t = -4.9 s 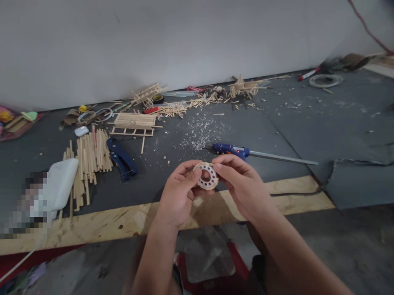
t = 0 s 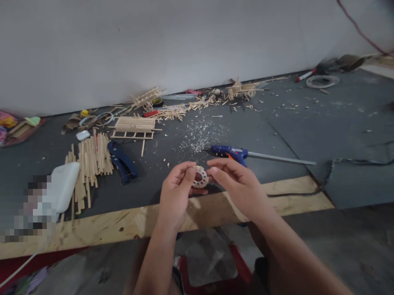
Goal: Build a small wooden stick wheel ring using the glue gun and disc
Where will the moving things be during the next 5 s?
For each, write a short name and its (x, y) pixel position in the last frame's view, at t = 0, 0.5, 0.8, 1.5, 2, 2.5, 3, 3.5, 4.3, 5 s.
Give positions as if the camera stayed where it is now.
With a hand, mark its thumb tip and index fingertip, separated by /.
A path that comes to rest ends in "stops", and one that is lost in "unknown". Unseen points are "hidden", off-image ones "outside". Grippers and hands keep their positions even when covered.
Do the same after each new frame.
white perforated disc with wooden rim: (199, 177) (187, 177) (186, 176) (181, 174) (181, 174) (181, 173) (182, 174) (165, 167) (146, 158) (160, 168)
blue hot glue gun: (231, 153) (231, 153) (230, 153) (235, 164) (228, 171) (228, 171) (230, 168) (227, 153) stops
tiny wooden stick piece: (168, 164) (168, 164) (168, 164) hidden hidden hidden hidden hidden hidden (180, 169)
left hand: (196, 168)/(195, 165) (185, 168)/(185, 164) (183, 167)/(184, 164) (178, 165)/(178, 163) (179, 165)/(178, 163) (178, 164)/(178, 163) (178, 165)/(179, 164) (160, 160)/(161, 158) (139, 151)/(140, 150) (154, 160)/(155, 157)
right hand: (211, 167)/(207, 166) (252, 156)/(249, 164) (236, 160)/(236, 161) (226, 177)/(221, 179) (214, 184)/(221, 203) (213, 184)/(221, 204) (214, 181)/(221, 200) (235, 152)/(234, 161) (174, 169)/(166, 163) (180, 169)/(179, 168)

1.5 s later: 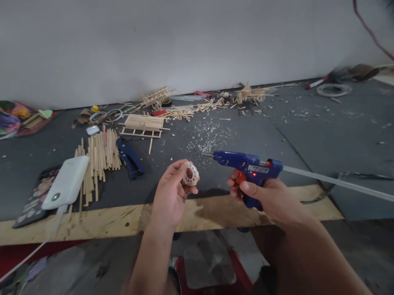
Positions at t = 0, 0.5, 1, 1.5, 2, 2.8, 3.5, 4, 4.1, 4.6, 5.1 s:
white perforated disc with wooden rim: (190, 174) (191, 174) (191, 173) (191, 174) (174, 166) (156, 156) (169, 166) (198, 178) (202, 179) stops
blue hot glue gun: (247, 167) (239, 174) (238, 173) (240, 171) (236, 156) stops
tiny wooden stick piece: hidden hidden hidden hidden hidden hidden (189, 169) (209, 175) (212, 174) (215, 174) (211, 174)
left hand: (188, 164)/(187, 163) (189, 165)/(188, 163) (188, 164)/(188, 163) (188, 165)/(188, 164) (170, 159)/(170, 156) (151, 148)/(151, 147) (165, 158)/(165, 156) (194, 168)/(194, 164) (198, 170)/(198, 165) (204, 171)/(202, 167) (201, 171)/(200, 168)
right hand: (236, 180)/(230, 181) (223, 186)/(229, 205) (222, 186)/(228, 206) (223, 183)/(228, 202) (244, 155)/(242, 164) (181, 169)/(173, 162) (190, 169)/(188, 167) (212, 175)/(209, 174) (214, 175)/(212, 174) (215, 175)/(215, 175) (212, 175)/(211, 174)

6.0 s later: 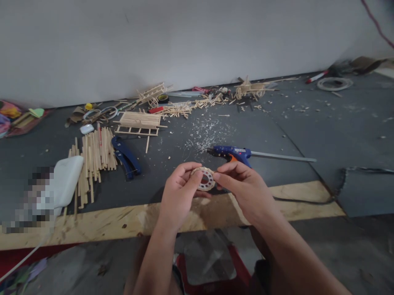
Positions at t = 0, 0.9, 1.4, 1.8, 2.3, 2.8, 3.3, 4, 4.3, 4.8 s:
white perforated disc with wooden rim: (204, 179) (205, 181) (203, 183) (201, 182) (203, 183) (205, 184) (205, 184) (205, 179) (203, 179) (210, 198)
left hand: (202, 170)/(201, 166) (207, 173)/(208, 168) (206, 175)/(209, 171) (207, 176)/(211, 172) (208, 178)/(212, 175) (210, 177)/(212, 176) (209, 177)/(212, 176) (203, 173)/(204, 164) (202, 170)/(202, 171) (212, 193)/(212, 193)
right hand: (213, 173)/(217, 172) (214, 174)/(216, 170) (210, 178)/(214, 172) (211, 178)/(214, 173) (212, 179)/(215, 174) (213, 180)/(214, 175) (212, 180)/(214, 175) (210, 177)/(210, 176) (230, 169)/(228, 165) (258, 166)/(256, 170)

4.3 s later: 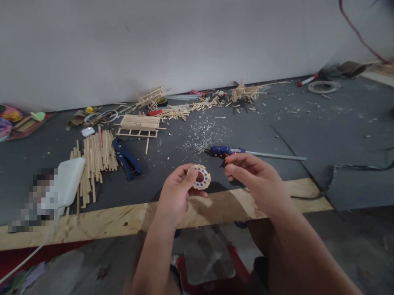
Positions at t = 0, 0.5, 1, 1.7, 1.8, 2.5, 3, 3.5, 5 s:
white perforated disc with wooden rim: (199, 177) (206, 194) (190, 183) (185, 174) (185, 174) (185, 173) (186, 173) (186, 173) (150, 148)
blue hot glue gun: (229, 152) (229, 152) (240, 151) (235, 170) (235, 169) (233, 171) (233, 171) (233, 171) (235, 154)
left hand: (198, 168)/(199, 169) (208, 190)/(209, 190) (187, 176)/(189, 177) (180, 166)/(185, 173) (180, 166)/(185, 172) (181, 165)/(185, 171) (181, 165)/(186, 171) (181, 165)/(186, 171) (145, 148)/(146, 145)
right hand: (224, 167)/(223, 163) (251, 164)/(250, 169) (233, 168)/(236, 164) (223, 180)/(221, 186) (222, 180)/(221, 187) (217, 180)/(225, 194) (217, 180)/(228, 195) (218, 179)/(229, 193) (183, 198)/(179, 189)

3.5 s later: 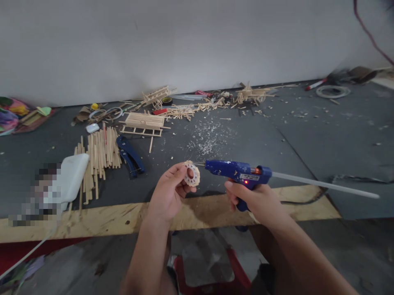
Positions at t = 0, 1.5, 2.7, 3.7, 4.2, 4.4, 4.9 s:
white perforated disc with wooden rim: (191, 174) (156, 147) (192, 162) (207, 177) (208, 179) stops
blue hot glue gun: (239, 174) (240, 156) stops
left hand: (187, 165)/(191, 172) (150, 147)/(152, 144) (187, 155)/(190, 156) (203, 169)/(207, 172) (202, 171)/(207, 173) (203, 171)/(208, 173) (207, 172)/(209, 172)
right hand: (224, 182)/(234, 196) (187, 199)/(182, 189) (218, 172)/(216, 168) (221, 175)/(221, 173) (217, 174)/(218, 174) (218, 173)/(219, 173) (220, 171)/(221, 175)

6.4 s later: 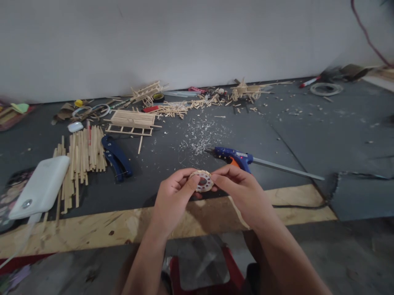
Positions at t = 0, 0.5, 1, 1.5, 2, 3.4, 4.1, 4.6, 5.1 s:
white perforated disc with wooden rim: (202, 181) (202, 178) (204, 181) (204, 181) (205, 182) (203, 181) (201, 182) (207, 171) (207, 175)
right hand: (211, 174)/(210, 180) (209, 175)/(206, 172) (207, 177)/(204, 180) (207, 177)/(205, 178) (208, 178)/(207, 180) (208, 176)/(207, 179) (207, 175)/(205, 178) (213, 169)/(212, 171) (212, 173)/(211, 174)

